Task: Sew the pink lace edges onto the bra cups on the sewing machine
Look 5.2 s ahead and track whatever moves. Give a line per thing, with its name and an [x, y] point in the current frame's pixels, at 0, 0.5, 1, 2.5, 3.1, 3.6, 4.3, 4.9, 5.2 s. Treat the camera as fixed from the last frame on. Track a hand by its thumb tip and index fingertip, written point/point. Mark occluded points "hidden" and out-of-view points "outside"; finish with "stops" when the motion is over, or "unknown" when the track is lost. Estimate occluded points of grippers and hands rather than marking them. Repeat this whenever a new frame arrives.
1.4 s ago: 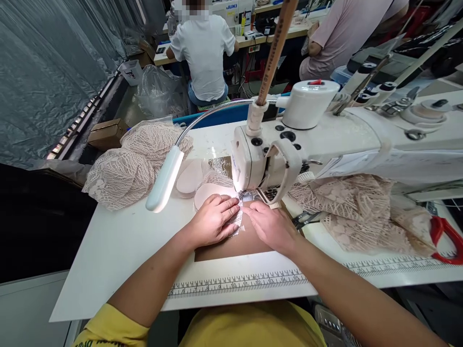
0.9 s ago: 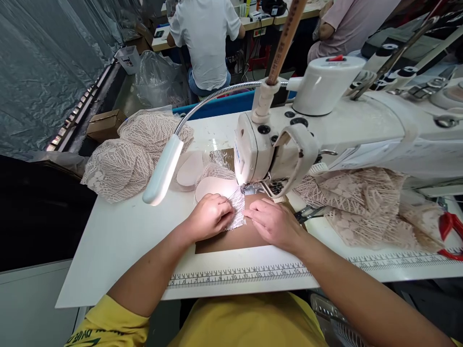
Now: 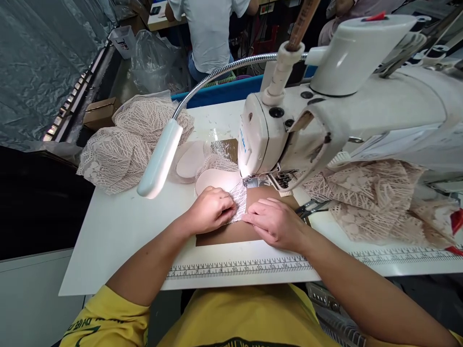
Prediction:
pink lace bra with two padded cups: [215, 177] [214, 177] [214, 176] [212, 174] [211, 169] [209, 167] [208, 164] [204, 183] [204, 181]
left hand: [236, 210]/[234, 212] [237, 204]/[242, 197] [240, 209]/[245, 193] [244, 211]/[248, 197] [241, 204]/[247, 191] [236, 198]/[246, 190] [241, 202]/[238, 185] [244, 214]/[246, 200] [245, 213]/[248, 194]
right hand: [256, 220]/[243, 220] [259, 212]/[247, 213] [258, 205]/[248, 202] [259, 210]/[249, 210] [258, 209]/[249, 209] [258, 199]/[244, 190] [259, 198]/[245, 191] stops

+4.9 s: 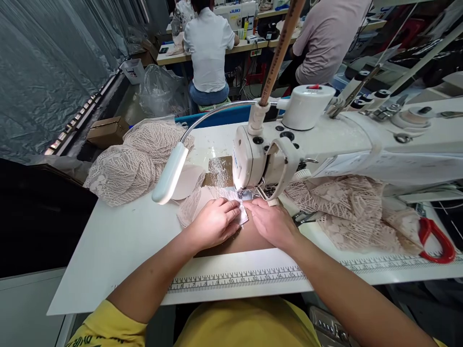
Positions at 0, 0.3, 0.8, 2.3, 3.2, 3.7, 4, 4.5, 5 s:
pink lace bra with two padded cups: [203, 196] [203, 194] [206, 194] [201, 195] [202, 191] [201, 184] [198, 182] [188, 187] [210, 237]
small black thread snips: [303, 218] [303, 218] [303, 218] [303, 218] [303, 218] [303, 218] [303, 218] [293, 221] [289, 215]
left hand: [240, 225]/[241, 212] [240, 224]/[242, 206] [228, 215]/[227, 222] [233, 223]/[235, 220] [231, 214]/[242, 205] [225, 207]/[237, 196] [225, 204]/[232, 193] [216, 202]/[221, 199] [221, 229]/[226, 208]
right hand: [255, 210]/[243, 206] [253, 211]/[242, 206] [253, 210]/[242, 205] [257, 239]/[247, 231] [249, 227]/[244, 222] [245, 214]/[238, 208] [246, 215]/[238, 205] [309, 223]/[288, 213] [304, 219]/[290, 213]

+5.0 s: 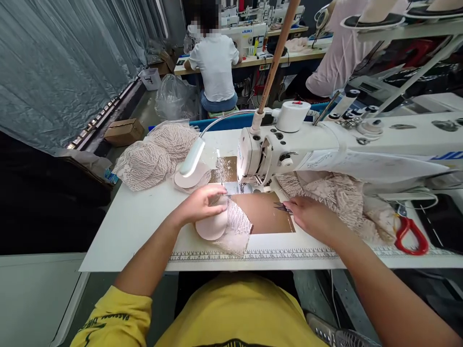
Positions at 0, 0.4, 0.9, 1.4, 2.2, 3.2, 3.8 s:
pink lace bra with two padded cups: [216, 216] [214, 215] [213, 218] [215, 218] [217, 222] [223, 208] [228, 222]
small black thread snips: [284, 208] [290, 215] [238, 199] [238, 203] [237, 206] [254, 200] [249, 205]
left hand: [226, 210]/[230, 195] [222, 205]/[221, 202] [226, 204]/[229, 204] [229, 205]/[233, 206] [232, 210]/[225, 216] [225, 193]/[229, 190] [242, 206]/[240, 195]
right hand: [297, 211]/[286, 207] [291, 213]/[284, 210] [241, 202]/[232, 196] [235, 207]/[229, 202] [233, 210]/[227, 206] [246, 202]/[253, 208] [252, 206]/[243, 200]

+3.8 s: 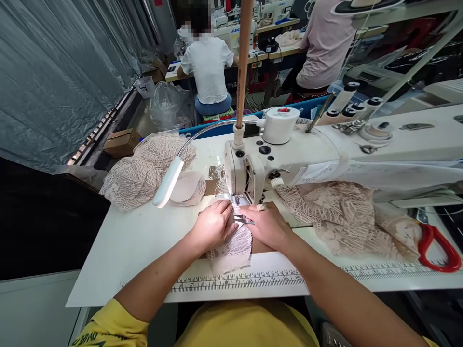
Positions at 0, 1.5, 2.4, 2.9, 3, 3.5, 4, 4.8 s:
pink lace bra with two padded cups: [223, 241] [207, 199] [215, 250] [212, 250] [212, 249] [212, 247] [214, 248] [214, 253]
small black thread snips: [244, 220] [241, 221] [244, 217] [242, 227] [242, 227] [235, 221] [234, 226] [236, 231]
left hand: [236, 222]/[235, 209] [228, 211]/[238, 206] [223, 230]/[227, 220] [225, 234]/[219, 231] [224, 234]/[219, 228] [225, 232]/[225, 234] [229, 234]/[224, 240] [214, 238]/[212, 239]
right hand: [248, 221]/[238, 214] [245, 220]/[238, 213] [239, 218]/[233, 216] [232, 228]/[243, 237] [232, 228]/[244, 236] [234, 225]/[230, 222] [231, 228]/[228, 228] [231, 242]/[233, 243]

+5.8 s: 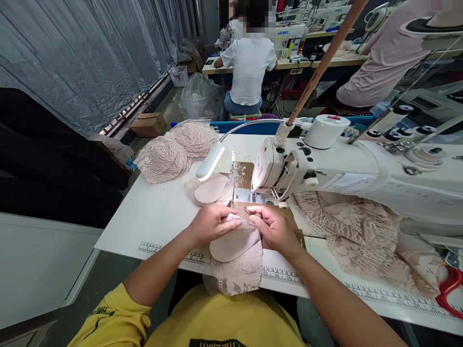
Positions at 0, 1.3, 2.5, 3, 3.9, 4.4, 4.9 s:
pink lace bra with two padded cups: [231, 235] [234, 240] [235, 246] [236, 245] [236, 245] [237, 246] [239, 246]
small black thread snips: [251, 212] [247, 216] [247, 218] [250, 219] [247, 219] [254, 222] [252, 215]
right hand: [251, 218]/[244, 211] [237, 217]/[238, 218] [243, 221]/[237, 215] [246, 219]/[242, 217] [245, 219]/[242, 221] [242, 222]/[242, 228] [241, 216]/[243, 221]

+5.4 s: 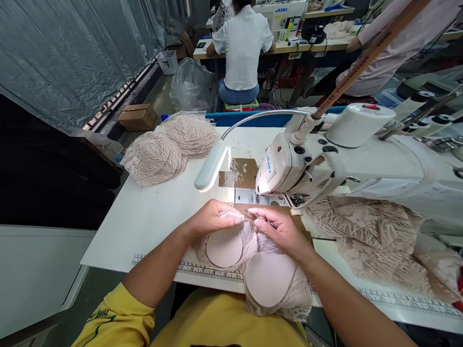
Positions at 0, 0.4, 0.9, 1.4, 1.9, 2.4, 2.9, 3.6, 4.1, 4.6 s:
pink lace bra with two padded cups: [249, 260] [250, 262] [249, 260] [241, 263] [134, 157] [147, 156] [151, 159] stops
small black thread snips: [252, 216] [255, 223] [274, 218] [300, 255] [187, 168] [199, 186] [398, 231] outside [379, 297] [290, 262]
sheer pink lace bra piece: hidden hidden hidden hidden hidden hidden [363, 230] [347, 302] [316, 321] [204, 258]
left hand: [242, 222]/[243, 222] [247, 226]/[245, 227] [231, 200]/[239, 209] [221, 232]/[223, 226] [125, 171]/[131, 168] [168, 165]/[162, 146] [196, 201]/[197, 186] [385, 256]/[357, 246] outside [222, 263]/[227, 234]
right hand: [255, 220]/[246, 210] [250, 224]/[244, 221] [260, 225]/[261, 220] [283, 254]/[286, 258] [179, 169]/[173, 165] [207, 192]/[197, 190] [393, 230]/[384, 221] outside [368, 305]/[340, 292] [295, 265]/[271, 248]

